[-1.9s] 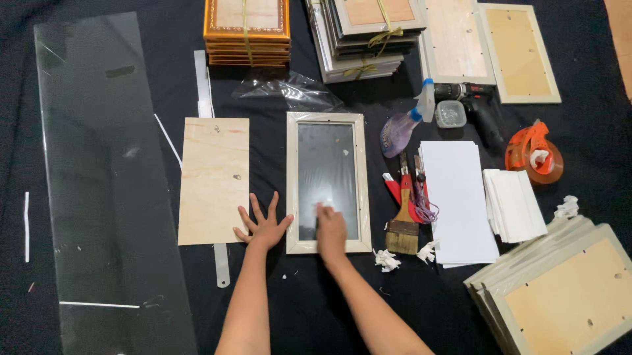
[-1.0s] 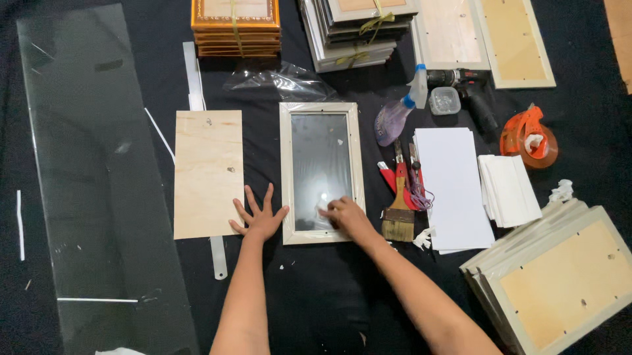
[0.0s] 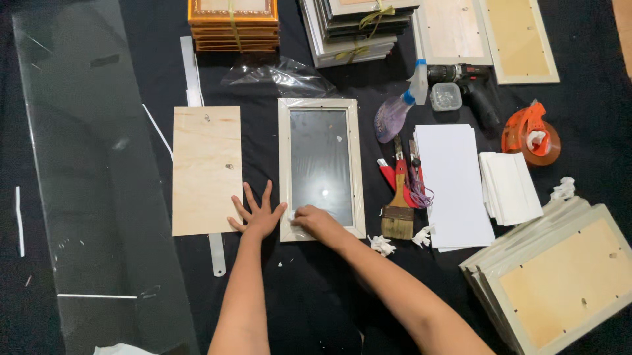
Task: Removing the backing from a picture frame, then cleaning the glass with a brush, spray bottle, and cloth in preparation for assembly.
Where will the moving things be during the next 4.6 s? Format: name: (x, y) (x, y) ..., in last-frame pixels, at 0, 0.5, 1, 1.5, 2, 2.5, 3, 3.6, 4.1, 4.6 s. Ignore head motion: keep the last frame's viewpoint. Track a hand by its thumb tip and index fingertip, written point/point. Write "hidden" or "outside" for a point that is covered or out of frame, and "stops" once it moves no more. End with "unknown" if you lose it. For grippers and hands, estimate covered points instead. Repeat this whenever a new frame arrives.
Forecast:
small white wiping tissue: (294, 218) (315, 217) (341, 211) (332, 216) (318, 199) (307, 184) (322, 164) (305, 175) (299, 208) (301, 225)
right hand: (302, 224)/(298, 227) (320, 226)/(317, 229) (344, 219)/(343, 221) (339, 223)/(335, 227) (327, 210)/(320, 209) (315, 192)/(302, 189) (324, 173)/(317, 166) (307, 186)/(298, 181) (304, 214)/(301, 211) (306, 235)/(305, 238)

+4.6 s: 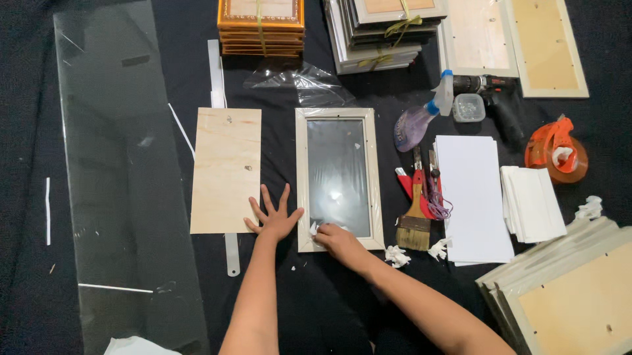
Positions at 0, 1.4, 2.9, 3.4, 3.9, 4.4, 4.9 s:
small white wiping tissue: (315, 230) (314, 215) (333, 227) (341, 231) (320, 227) (353, 223) (327, 230)
left hand: (302, 207)/(288, 186) (302, 208)/(288, 187) (303, 207)/(289, 186) (303, 207)/(288, 187) (304, 207)/(288, 187) (304, 215)/(285, 198) (306, 233)/(290, 210)
right hand: (320, 240)/(319, 243) (315, 224)/(313, 226) (338, 235)/(335, 237) (345, 241)/(345, 243) (326, 237)/(323, 241) (358, 232)/(358, 237) (329, 235)/(329, 238)

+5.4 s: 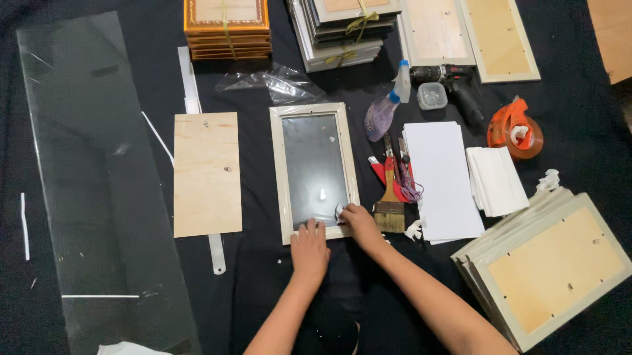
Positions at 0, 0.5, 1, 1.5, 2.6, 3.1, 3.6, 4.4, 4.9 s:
small white wiping tissue: (341, 214) (323, 168) (320, 211) (317, 183) (335, 151) (330, 120) (321, 142) (287, 127) (293, 183)
left hand: (327, 251)/(321, 224) (329, 242)/(329, 227) (328, 233)/(330, 232) (330, 236)/(331, 233) (329, 233)/(332, 228) (331, 235)/(332, 229) (333, 235)/(333, 235) (337, 237)/(334, 230) (334, 236)/(334, 226)
right hand: (344, 220)/(342, 222) (329, 176)/(323, 174) (327, 223)/(326, 220) (323, 191)/(320, 187) (336, 163)/(334, 159) (339, 119)/(334, 117) (323, 155)/(320, 147) (286, 130)/(286, 130) (292, 191)/(291, 186)

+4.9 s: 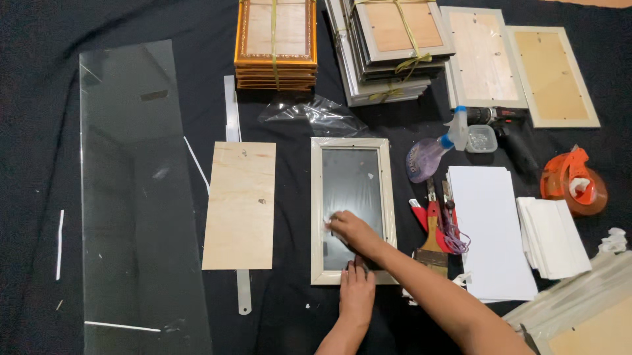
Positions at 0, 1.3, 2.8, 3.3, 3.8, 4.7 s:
small white wiping tissue: (330, 223) (346, 195) (352, 183) (357, 179) (367, 202) (370, 220)
left hand: (368, 282)/(368, 270) (362, 295)/(358, 269) (267, 318)/(246, 303) (268, 324)/(256, 312) (264, 309)/(258, 298) (325, 238)/(313, 227)
right hand: (329, 232)/(328, 226) (351, 204)/(346, 202) (358, 189)/(352, 188) (358, 187)/(356, 184) (367, 218)/(363, 208) (372, 232)/(371, 228)

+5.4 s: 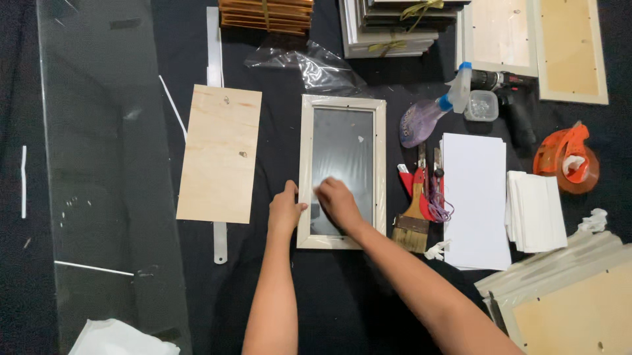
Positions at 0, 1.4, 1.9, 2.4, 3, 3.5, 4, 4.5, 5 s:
small white wiping tissue: (317, 190) (313, 220) (342, 223) (346, 229) (347, 207) (323, 226) (318, 145) (312, 188) (316, 116)
left hand: (306, 205)/(297, 195) (313, 209)/(296, 193) (314, 209)/(298, 195) (312, 210)/(296, 196) (310, 213)/(296, 189) (307, 210)/(297, 179) (308, 211)/(304, 174) stops
right hand: (317, 194)/(320, 196) (314, 232)/(312, 234) (342, 228)/(345, 232) (348, 233)/(350, 237) (344, 211)/(345, 211) (319, 232)/(325, 237) (320, 149)/(320, 148) (315, 192)/(313, 188) (317, 116)/(318, 114)

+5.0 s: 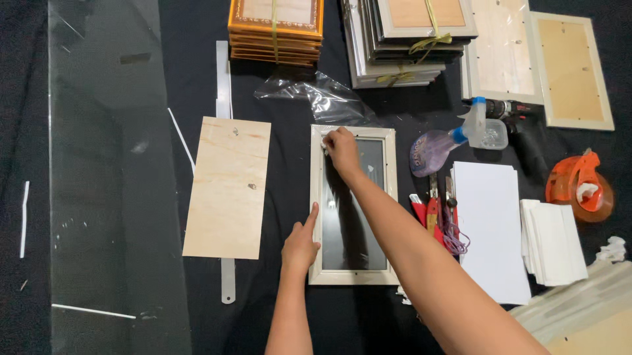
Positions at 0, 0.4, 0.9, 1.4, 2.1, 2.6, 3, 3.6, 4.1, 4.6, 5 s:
small white wiping tissue: (325, 145) (324, 170) (327, 260) (328, 139) (327, 254) (333, 174) (334, 148) (340, 263) (343, 139) (346, 223) (351, 219)
right hand: (326, 144)/(326, 143) (323, 169)/(326, 169) (330, 264)/(332, 265) (327, 139)/(332, 140) (328, 259)/(329, 260) (333, 175)/(336, 177) (334, 150)/(338, 153) (345, 270)/(345, 273) (344, 138)/(346, 142) (349, 230)/(349, 231) (353, 222)/(355, 224)

